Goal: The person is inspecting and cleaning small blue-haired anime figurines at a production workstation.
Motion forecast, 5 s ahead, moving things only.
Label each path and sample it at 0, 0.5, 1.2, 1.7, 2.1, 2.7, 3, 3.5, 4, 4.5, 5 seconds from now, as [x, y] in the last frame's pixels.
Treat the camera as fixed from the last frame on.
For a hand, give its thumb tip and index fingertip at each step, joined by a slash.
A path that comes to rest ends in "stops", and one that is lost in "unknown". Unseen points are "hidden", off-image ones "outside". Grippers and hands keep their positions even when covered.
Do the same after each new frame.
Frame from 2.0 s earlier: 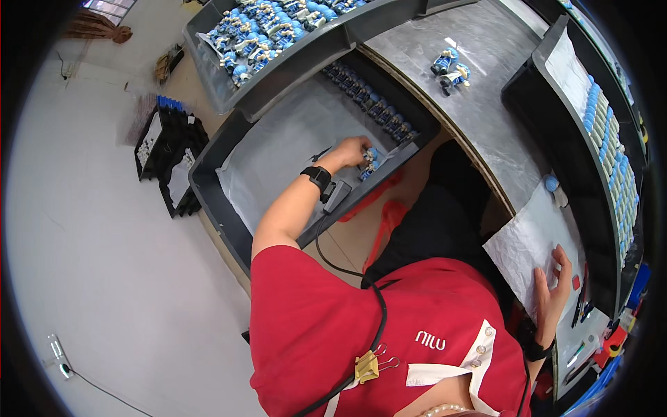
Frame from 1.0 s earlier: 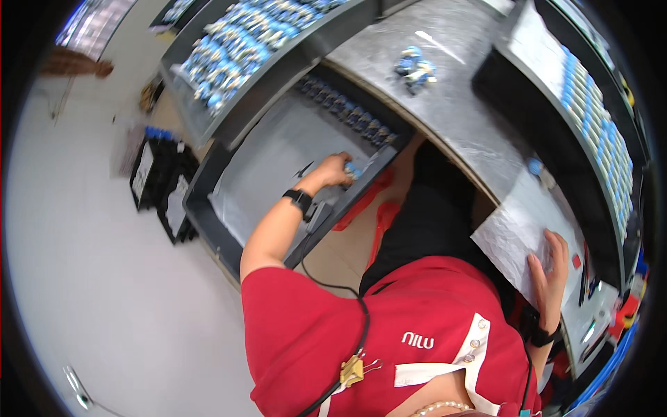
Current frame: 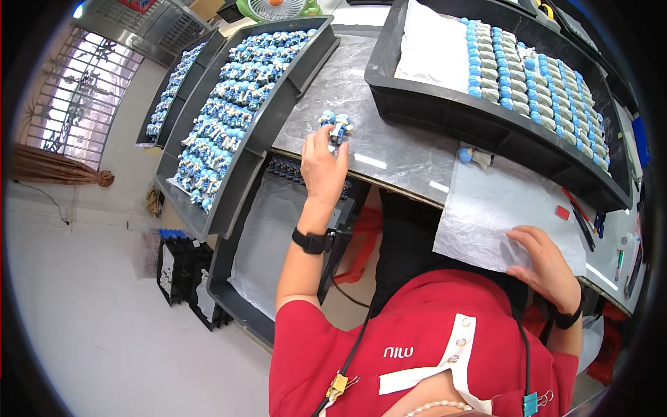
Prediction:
blue-haired figurine: [341, 129] [406, 157] [523, 243] [535, 244] [537, 245] [533, 244] [527, 238] [531, 239] [532, 242] [532, 246] [530, 240]
left hand: [344, 146]/[332, 129] [403, 170]/[393, 158] [511, 241]/[518, 218] [518, 241]/[521, 223] [517, 240]/[522, 222] [515, 237]/[522, 220] [514, 227]/[520, 211] [517, 226]/[522, 213] [517, 228]/[526, 218] [519, 230]/[527, 224] [517, 227]/[523, 215]
right hand: [514, 275]/[515, 236] [503, 263]/[503, 222] [524, 236]/[512, 227] [541, 249]/[527, 227] [547, 252]/[533, 234] [533, 260]/[533, 237] [523, 262]/[529, 232] [528, 261]/[533, 232] [533, 262]/[534, 234] [533, 266]/[535, 240] [528, 262]/[532, 236]

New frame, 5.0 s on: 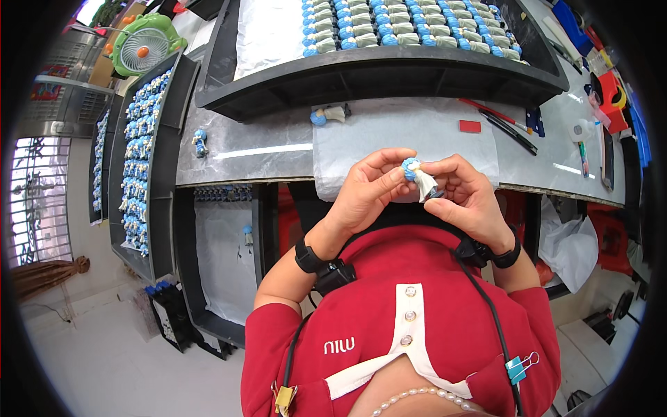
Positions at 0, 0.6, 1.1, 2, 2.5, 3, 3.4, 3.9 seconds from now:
blue-haired figurine: [421, 178] [320, 158] [212, 138] [207, 143] stops
blue-haired figurine: [329, 115] [329, 115] [329, 115] [354, 152] [400, 164] [414, 167] [411, 172] [410, 177]
left hand: [401, 168]/[411, 151] [315, 150]/[321, 128] [226, 138]/[204, 130] [329, 154]/[335, 126] [371, 153]/[390, 136] [391, 152]/[411, 148] [385, 153]/[409, 149] [387, 164]/[402, 142]
right hand: [430, 203]/[425, 171] [393, 213]/[378, 165] [379, 143]/[367, 113] [362, 175]/[368, 146] [409, 194]/[417, 166] [428, 192]/[431, 173] [426, 194]/[429, 176] [413, 210]/[430, 177]

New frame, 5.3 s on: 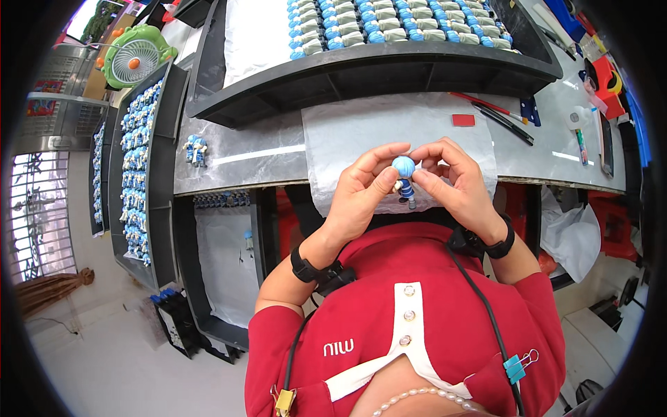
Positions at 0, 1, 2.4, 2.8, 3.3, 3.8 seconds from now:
blue-haired figurine: [404, 179] [410, 186] [405, 166] [408, 167] [410, 169] [414, 169]
left hand: [397, 170]/[403, 146] [405, 175]/[402, 144] [391, 159]/[397, 137] stops
right hand: [421, 177]/[416, 159] [422, 177]/[410, 162] [414, 191]/[415, 165] [414, 194]/[416, 164] [415, 193]/[420, 167] [421, 191]/[423, 165]

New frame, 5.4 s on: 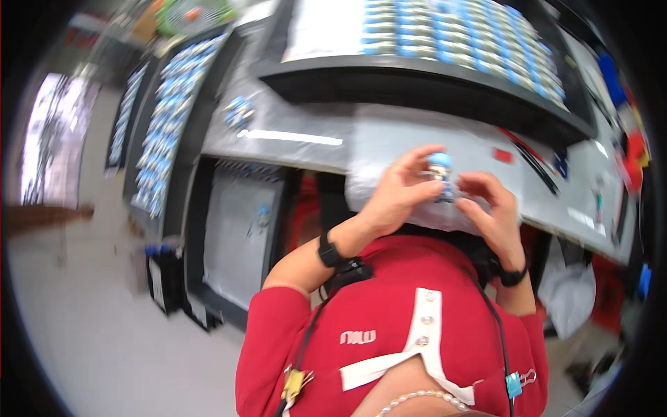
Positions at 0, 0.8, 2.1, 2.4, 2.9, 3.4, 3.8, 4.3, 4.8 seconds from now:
blue-haired figurine: [441, 176] [262, 209] [277, 206] [274, 206] [271, 206] [279, 202] [275, 212] hidden hidden
left hand: [439, 181]/[439, 144] [262, 211]/[256, 202] [287, 218]/[282, 215] [287, 217]/[279, 215] [275, 213]/[272, 211] [279, 209]/[274, 202] [267, 215]/[261, 201] [258, 137]/[261, 124] [314, 55]/[320, 44]
right hand: [463, 202]/[466, 178] [469, 171]/[466, 160] [438, 169]/[439, 162] [438, 170]/[438, 163] [438, 171]/[439, 164] [434, 174]/[434, 165] [443, 200]/[443, 180] [503, 18]/[498, 13] [455, 4]/[450, 2]

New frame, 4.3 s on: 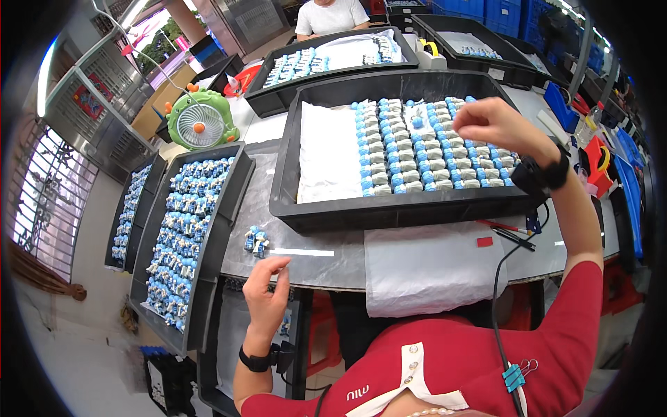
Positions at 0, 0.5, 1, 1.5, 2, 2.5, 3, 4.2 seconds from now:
bunch of blue-haired figurines: [367, 121] [367, 121] [367, 121] [369, 125] [365, 120] [392, 199] [391, 260] [394, 248]
bunch of blue-haired figurines: [370, 144] [370, 144] [370, 144] [370, 144] [370, 144] [370, 144] [370, 144] [363, 132]
left hand: [284, 270]/[286, 259] [325, 197]/[329, 187] [347, 184]/[348, 175] [344, 186]/[347, 178] [345, 184]/[347, 176] [342, 176]/[341, 172] [359, 153]/[363, 127] [365, 140]/[367, 121]
right hand: [465, 135]/[460, 129] [422, 119]/[418, 116] [376, 123]/[361, 106] [381, 130]/[359, 119] [375, 128]/[358, 117] [429, 221]/[390, 203] [406, 273]/[385, 258] [394, 182]/[366, 171]

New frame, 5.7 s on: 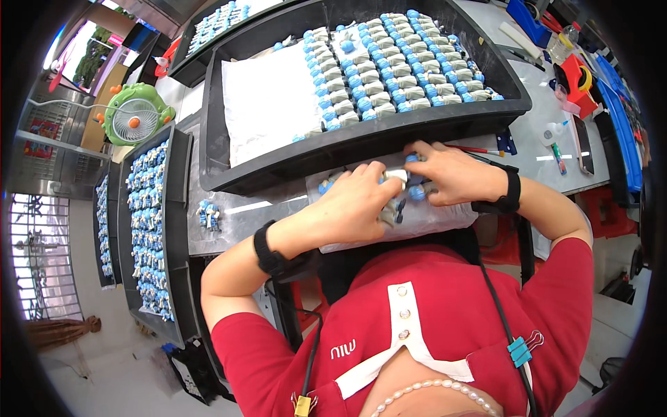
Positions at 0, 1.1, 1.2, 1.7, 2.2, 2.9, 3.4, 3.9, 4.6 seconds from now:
bunch of blue-haired figurines: [391, 196] [382, 183] stops
blue-haired figurine: [285, 44] [285, 44] [285, 44] [293, 42] [286, 18] [449, 181] [456, 159] stops
blue-haired figurine: [296, 131] [296, 131] [296, 131] [298, 123] [319, 39] [481, 205] [481, 218] [432, 220] [407, 231]
left hand: [378, 222]/[395, 195] [258, 50]/[261, 46] [268, 46]/[275, 43] [288, 48]/[285, 45] [288, 25]/[280, 13] [443, 185]/[450, 164] [443, 174]/[451, 147] [416, 218]/[418, 194] [392, 223]/[411, 208]
right hand: [433, 191]/[410, 172] [322, 127]/[310, 117] [323, 135]/[312, 126] [328, 133]/[317, 127] [380, 69]/[348, 56] [490, 207]/[482, 189] [485, 220]/[479, 202] [438, 238]/[442, 219] [415, 261]/[405, 208]

